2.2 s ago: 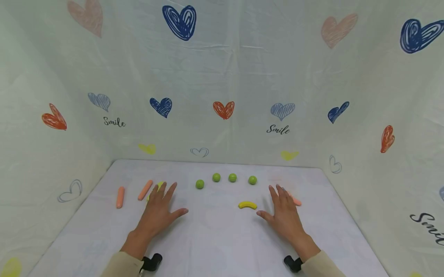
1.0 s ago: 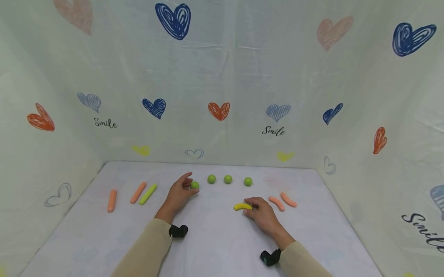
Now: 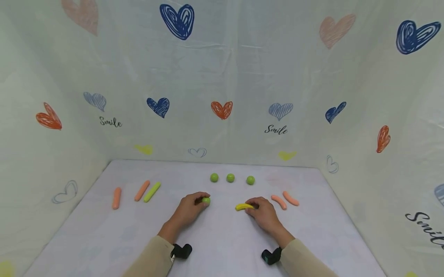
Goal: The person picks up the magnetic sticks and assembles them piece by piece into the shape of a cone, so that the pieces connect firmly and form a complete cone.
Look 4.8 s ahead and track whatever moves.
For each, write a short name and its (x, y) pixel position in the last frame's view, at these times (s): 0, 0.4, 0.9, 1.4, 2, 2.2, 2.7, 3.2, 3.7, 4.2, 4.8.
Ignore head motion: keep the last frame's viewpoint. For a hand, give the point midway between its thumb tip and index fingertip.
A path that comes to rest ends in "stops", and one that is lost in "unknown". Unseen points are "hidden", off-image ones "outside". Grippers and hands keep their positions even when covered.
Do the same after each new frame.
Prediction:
yellow curved magnetic stick: (244, 205) (240, 206) (230, 208) (228, 211) (219, 220) (220, 219) (217, 219) (213, 217) stops
green magnetic ball: (206, 202) (210, 205) (217, 210) (218, 210) (226, 211) (225, 211) (226, 212) stops
pink curved magnetic stick: (280, 201) (280, 201) (280, 201) (280, 201) (280, 201) (280, 201) (280, 201) (280, 201) (279, 201) (266, 200) (265, 198)
left hand: (205, 202) (210, 208) (216, 212) (217, 213) (218, 213) (217, 216) (218, 222) stops
right hand: (244, 209) (240, 211) (231, 213) (227, 216) (220, 226) (220, 226) (221, 226) (248, 208) (277, 202) (265, 200) (261, 200)

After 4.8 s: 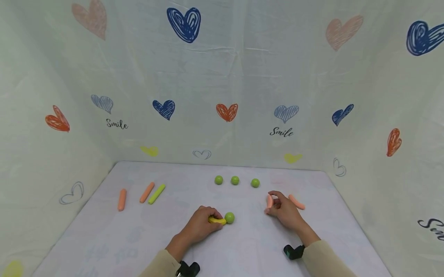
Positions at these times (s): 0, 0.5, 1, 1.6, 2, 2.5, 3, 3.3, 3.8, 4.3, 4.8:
yellow curved magnetic stick: (218, 221) (217, 221) (218, 222) (217, 223) (221, 225) (222, 225) (224, 228) (227, 229) (227, 233) stops
pink curved magnetic stick: (270, 202) (268, 200) (249, 201) (235, 207) (233, 206) (233, 204) (231, 205) stops
left hand: (221, 226) (221, 226) (221, 227) (221, 227) (224, 230) (226, 230) (226, 232) (228, 232) (223, 224) (214, 183) (217, 180)
right hand: (266, 204) (266, 198) (248, 200) (234, 206) (233, 209) (233, 210) (233, 210) (234, 211) (230, 219) stops

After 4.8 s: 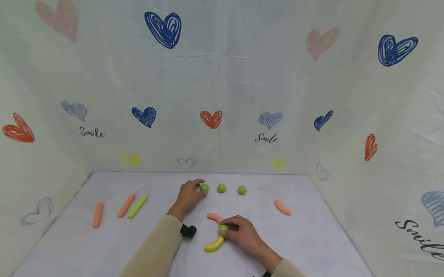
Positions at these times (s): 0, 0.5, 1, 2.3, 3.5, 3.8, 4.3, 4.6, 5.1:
yellow curved magnetic stick: (215, 246) (215, 246) (215, 246) (215, 246) (203, 241) (200, 236) (200, 233) (202, 235) (195, 216)
green magnetic ball: (223, 229) (223, 230) (224, 230) (222, 234) (217, 236) (211, 236) (211, 235) (211, 234) (200, 230)
green magnetic ball: (205, 188) (203, 191) (199, 204) (207, 214) (216, 212) (221, 213) (223, 213) (222, 213) (224, 219)
pink curved magnetic stick: (216, 217) (216, 217) (216, 217) (219, 219) (222, 220) (224, 223) (222, 228) (222, 228) (214, 233)
left hand: (202, 189) (202, 193) (197, 207) (206, 217) (202, 245) (197, 238) (206, 234) (211, 238) (200, 233)
right hand: (218, 231) (219, 231) (220, 232) (219, 235) (216, 237) (214, 240) (223, 222) (223, 213) (223, 222)

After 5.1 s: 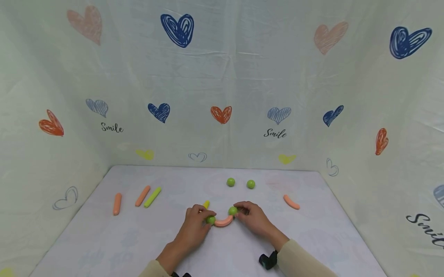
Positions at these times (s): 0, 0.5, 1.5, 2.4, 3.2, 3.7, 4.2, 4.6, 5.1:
green magnetic ball: (211, 220) (204, 213) stops
green magnetic ball: (233, 211) (226, 221) stops
pink curved magnetic stick: (224, 223) (214, 225) stops
pink curved magnetic stick: (291, 202) (291, 202) (291, 202) (288, 200) (282, 202) (282, 199) (280, 199) (279, 199) (275, 200)
left hand: (211, 223) (215, 227) stops
right hand: (233, 213) (227, 224) (253, 208) (286, 199) (284, 200) (279, 202) (278, 201) (277, 200) (273, 198)

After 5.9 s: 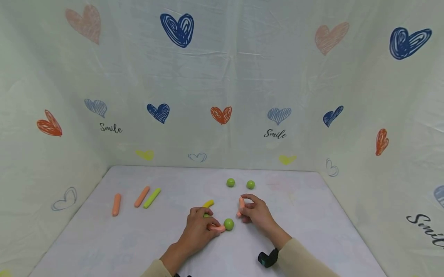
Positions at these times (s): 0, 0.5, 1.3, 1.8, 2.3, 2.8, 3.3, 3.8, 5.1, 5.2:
yellow curved magnetic stick: (207, 204) (208, 204) (208, 207) (206, 210) (205, 210) (206, 210) (207, 211) (209, 214) (210, 220) (210, 220)
green magnetic ball: (206, 215) (207, 216) (208, 219) (207, 222) (208, 227) (208, 228) (208, 228) (215, 230) stops
green magnetic ball: (228, 224) (228, 224) (232, 223) (232, 223) (232, 223) (233, 221) (233, 222) (237, 224) stops
pink curved magnetic stick: (217, 229) (218, 230) (221, 231) (222, 232) (222, 232) (222, 232) (223, 233) (226, 234) (229, 237) (229, 237)
pink curved magnetic stick: (241, 206) (237, 209) (234, 209) (230, 209) (231, 209) (231, 208) (231, 209) (234, 210) stops
left hand: (218, 233) (219, 234) (219, 235) (217, 236) (216, 233) (214, 232) (214, 232) (210, 215) (229, 184) (229, 186)
right hand: (239, 206) (233, 208) (232, 210) (231, 210) (234, 211) (228, 224) (230, 226) (233, 227) (236, 228) (236, 228)

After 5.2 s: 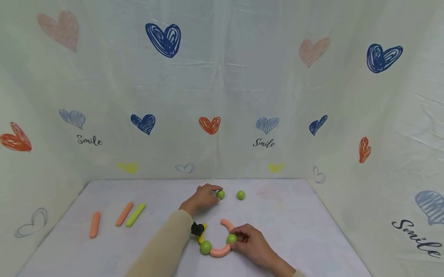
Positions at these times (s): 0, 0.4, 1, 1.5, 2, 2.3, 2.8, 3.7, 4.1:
green magnetic ball: (221, 194) (218, 198) (217, 198) (213, 202) (209, 213) (209, 218) (207, 220) (211, 220) (212, 220)
left hand: (219, 197) (218, 200) (217, 200) (212, 204) (208, 216) (208, 221) (208, 222) (211, 223) (211, 224)
right hand: (227, 242) (227, 242) (227, 243) (228, 242) (228, 242) (228, 242) (228, 242) (227, 228) (225, 228)

